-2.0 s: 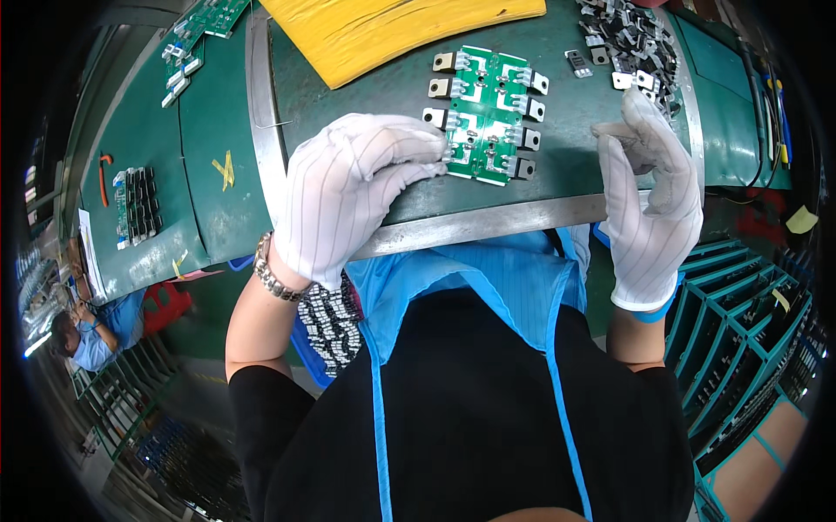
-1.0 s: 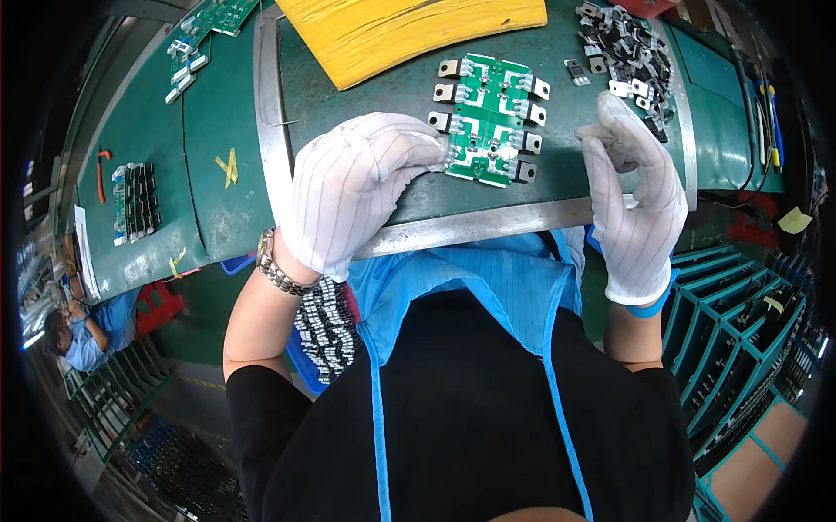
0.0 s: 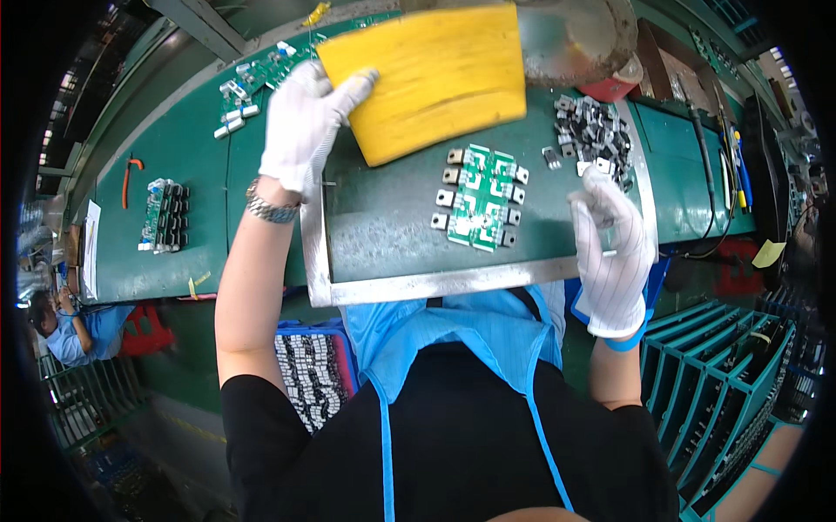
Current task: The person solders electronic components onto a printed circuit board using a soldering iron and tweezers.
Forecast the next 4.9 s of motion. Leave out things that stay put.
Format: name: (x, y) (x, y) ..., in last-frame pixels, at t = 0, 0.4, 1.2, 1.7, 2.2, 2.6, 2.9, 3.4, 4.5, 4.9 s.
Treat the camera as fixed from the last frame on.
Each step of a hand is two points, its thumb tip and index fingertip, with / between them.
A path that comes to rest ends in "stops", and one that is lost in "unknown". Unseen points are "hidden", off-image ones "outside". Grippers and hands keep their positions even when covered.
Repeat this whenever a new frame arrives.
yellow rectangular pad: (431, 78) (441, 211) (482, 218) (487, 193) (443, 184) (453, 184) stops
green circuit board with eight transistors: (482, 197) hidden hidden hidden (470, 165) (479, 171) stops
left hand: (376, 80)/(350, 69) (452, 321)/(448, 317) (480, 315)/(510, 244) (436, 291)/(455, 238) (386, 216)/(408, 202) (428, 252)/(431, 214) (442, 263)/(435, 226) (456, 218)/(471, 126) (465, 223)/(478, 126) (451, 231)/(466, 116)
right hand: (576, 211)/(589, 181) (610, 124)/(617, 87) (469, 166)/(505, 136) (505, 186)/(517, 145) (520, 181)/(513, 179) (538, 197)/(524, 179) (537, 199)/(521, 182) (495, 208)/(503, 123) (492, 222)/(493, 124) (510, 219)/(517, 120)

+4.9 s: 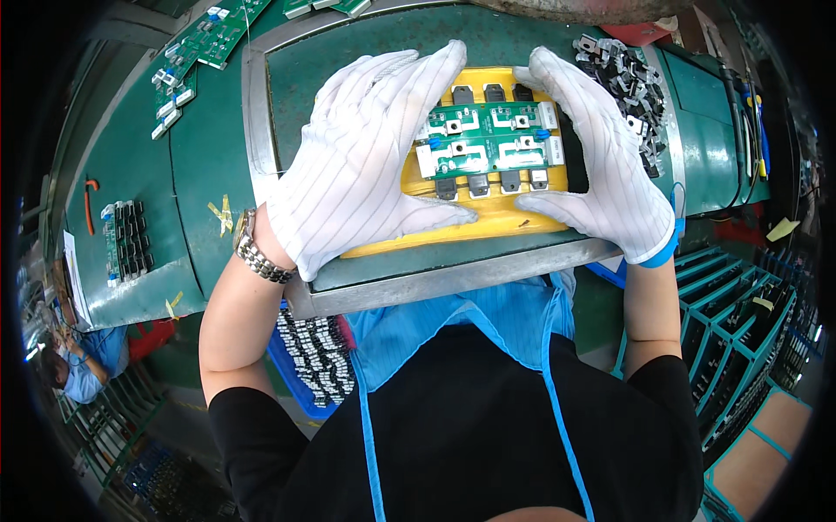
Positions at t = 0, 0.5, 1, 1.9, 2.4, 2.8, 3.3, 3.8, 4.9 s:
soldering iron with black handle: (733, 102) (733, 102) (729, 105) (691, 136) (575, 232) (567, 232) (606, 218) (642, 217) (661, 256)
thin solder wire: hidden hidden hidden hidden (284, 165) (310, 159) (350, 142) (343, 132) (427, 143)
left hand: (450, 209)/(464, 61) (400, 135)/outside (250, 129)/(265, 104) (265, 185)/(269, 173) (464, 304)/(506, 292) (469, 316)/(487, 294) (492, 274)/(524, 254) (472, 254)/(513, 231) (364, 144)/(370, 131)
right hand: (524, 191)/(535, 65) (733, 134)/(706, 87) (733, 102)/(728, 101) (674, 84)/(689, 67) (531, 287)/(534, 275) (501, 312)/(516, 281) (530, 277)/(575, 230) (556, 270)/(589, 249) (672, 284)/(686, 233)

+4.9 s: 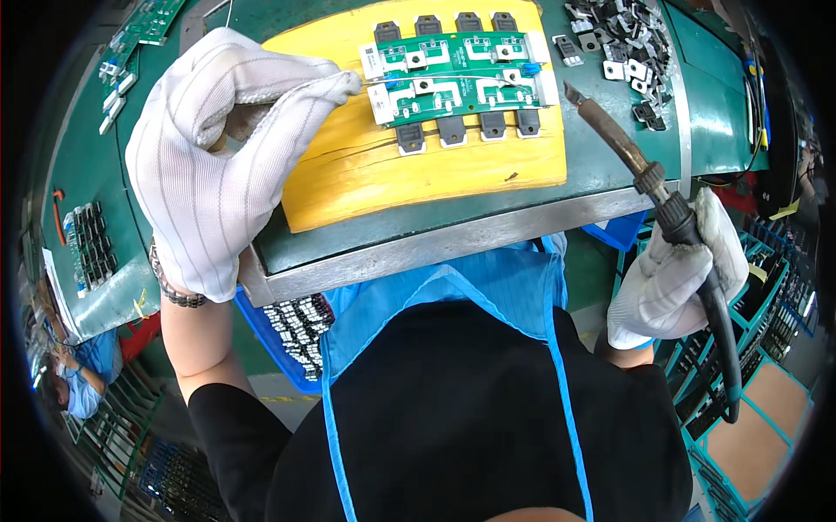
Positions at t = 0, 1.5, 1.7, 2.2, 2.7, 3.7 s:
soldering iron with black handle: (677, 222) (651, 223) (624, 212) (636, 206) (637, 216) (636, 224)
thin solder wire: (379, 81) (422, 86) (427, 84) (414, 87) (320, 45) (330, 60)
left hand: (302, 93)/(309, 77) (337, 91)/(342, 78) (346, 95)/(350, 78) (335, 96)/(343, 79) (446, 202)/(458, 180) (454, 206)/(445, 184)
right hand: (690, 257)/(701, 196) (636, 236)/(651, 201) (629, 232)/(646, 199) (644, 228)/(653, 198) (641, 234)/(661, 202) (632, 249)/(656, 214)

